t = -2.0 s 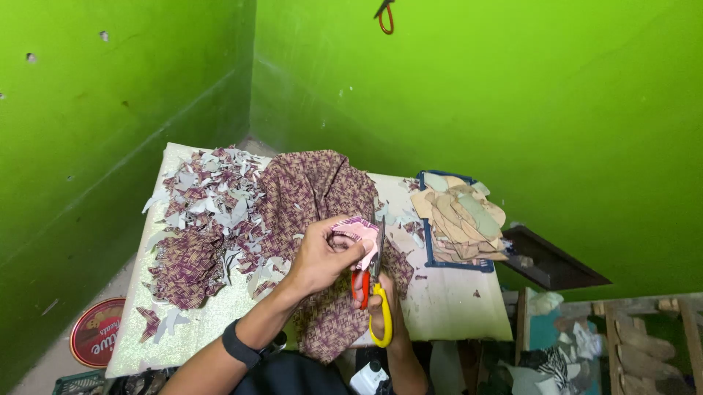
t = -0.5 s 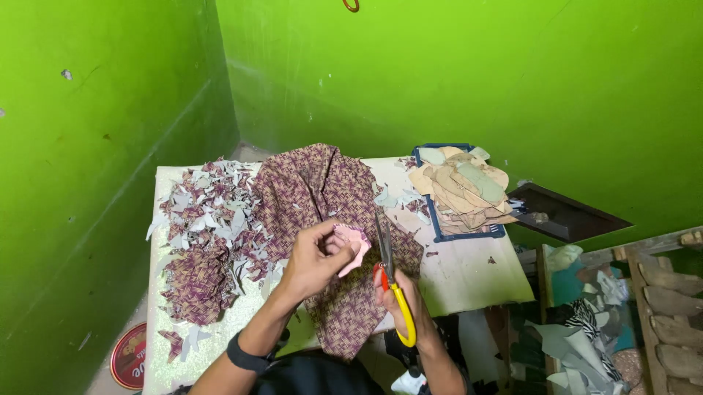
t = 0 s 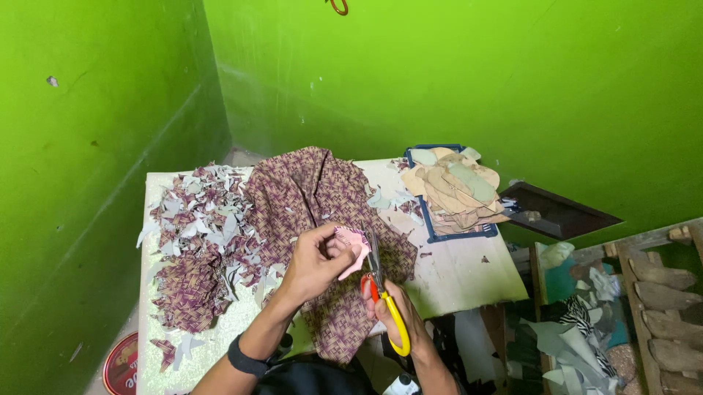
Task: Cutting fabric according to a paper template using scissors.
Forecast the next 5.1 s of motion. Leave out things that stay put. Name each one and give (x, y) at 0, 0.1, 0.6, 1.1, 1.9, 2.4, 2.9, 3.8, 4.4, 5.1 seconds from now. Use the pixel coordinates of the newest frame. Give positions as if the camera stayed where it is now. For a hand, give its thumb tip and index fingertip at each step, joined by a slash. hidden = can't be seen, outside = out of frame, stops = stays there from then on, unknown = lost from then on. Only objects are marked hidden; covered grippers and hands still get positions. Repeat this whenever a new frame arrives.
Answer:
scissors with yellow and red handles: (380, 287) (376, 287) (371, 286) (375, 284) (382, 289) (382, 288) (391, 279) (404, 263) (379, 284) (379, 286)
pink paper template with patterned fabric piece: (351, 249) (349, 247) (346, 246) (342, 245) (348, 253) (358, 253) (361, 257) (359, 266) (354, 252) (353, 254)
left hand: (357, 251)/(351, 250) (353, 248)/(351, 246) (350, 248)/(348, 246) (347, 248)/(341, 249) (354, 259)/(341, 255) (366, 258)/(361, 252) (367, 265)/(357, 263) (363, 260)/(363, 254) (359, 246)/(356, 238) (359, 248)/(352, 244)
right hand: (382, 303)/(366, 297) (377, 302)/(364, 296) (375, 304)/(362, 298) (385, 305)/(371, 306) (387, 314)/(382, 309) (389, 309)/(370, 303) (387, 297)/(382, 301) (374, 273)/(386, 270) (377, 302)/(369, 296) (381, 303)/(373, 304)

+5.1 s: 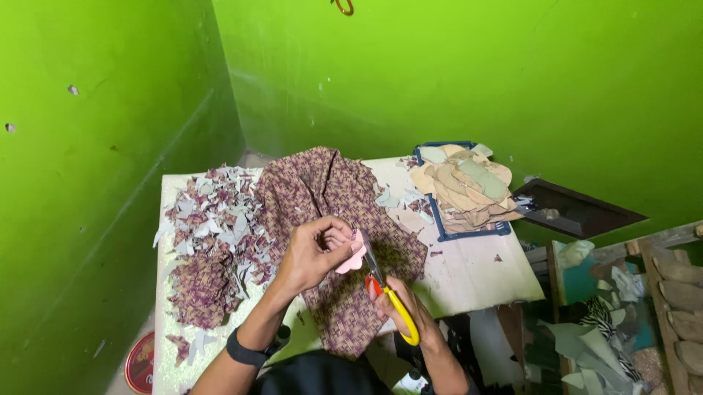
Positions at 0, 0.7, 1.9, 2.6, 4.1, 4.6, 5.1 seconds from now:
scissors with yellow and red handles: (381, 282) (381, 284) (429, 242) (445, 183) (456, 189) (481, 189) (441, 238)
pink paper template with patterned fabric piece: (351, 251) (349, 252) (426, 218) (417, 191) (437, 209) (455, 195) (450, 173)
left hand: (357, 245)/(351, 240) (355, 247)/(349, 242) (428, 213)/(422, 208) (412, 194)/(402, 190) (448, 223)/(438, 205) (461, 213)/(455, 187) (458, 193)/(449, 164)
right hand: (382, 299)/(376, 301) (389, 300)/(378, 304) (433, 253)/(424, 262) (425, 195)/(434, 186) (433, 197)/(445, 190) (461, 200)/(468, 194) (447, 248)/(437, 239)

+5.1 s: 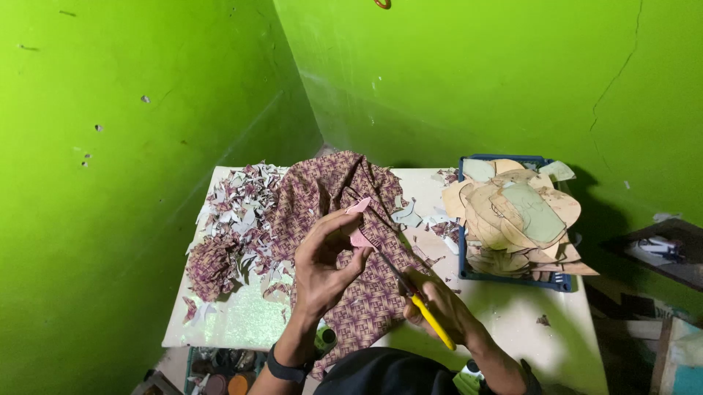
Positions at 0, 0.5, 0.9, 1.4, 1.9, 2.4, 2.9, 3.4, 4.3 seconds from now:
scissors with yellow and red handles: (410, 290) (404, 286) (406, 284) (408, 287) (403, 283) (402, 279) (445, 243) (443, 247) (426, 302)
pink paper template with patterned fabric piece: (359, 225) (365, 228) (369, 230) (369, 230) (368, 230) (368, 232) (381, 262) (380, 273) (337, 268)
left hand: (369, 251)/(356, 214) (373, 254)/(363, 219) (376, 255)/(367, 221) (378, 256)/(367, 219) (377, 258)/(366, 218) (378, 260)/(367, 220) (373, 293)/(383, 253) (376, 298)/(391, 258) (311, 295)/(365, 266)
right hand: (407, 304)/(409, 288) (397, 303)/(400, 274) (399, 302)/(401, 281) (407, 305)/(409, 276) (402, 302)/(406, 286) (399, 301)/(407, 289) (410, 260)/(418, 247) (406, 259)/(415, 253) (448, 332)/(430, 314)

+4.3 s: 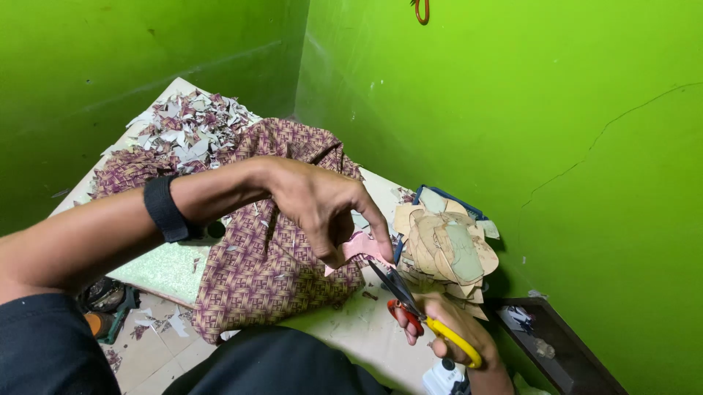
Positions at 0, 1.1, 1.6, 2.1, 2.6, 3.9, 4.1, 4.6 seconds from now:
scissors with yellow and red handles: (417, 313) (413, 307) (416, 309) (414, 309) (414, 310) (379, 266) (342, 249) (289, 242)
pink paper template with patterned fabric piece: (360, 249) (368, 254) (362, 257) (366, 261) (369, 262) (325, 229) (310, 231) (257, 231)
left hand: (325, 266)/(387, 258) (340, 273)/(393, 265) (335, 270)/(393, 264) (340, 278)/(397, 273) (342, 281)/(397, 276) (327, 244)/(338, 215) (305, 236)/(318, 213) (248, 220)/(255, 217)
right hand: (449, 346)/(404, 325) (442, 347)/(397, 308) (442, 343)/(413, 324) (446, 343)/(404, 317) (443, 341)/(411, 329) (344, 278)/(359, 276) (311, 250)/(329, 245) (259, 237)/(271, 233)

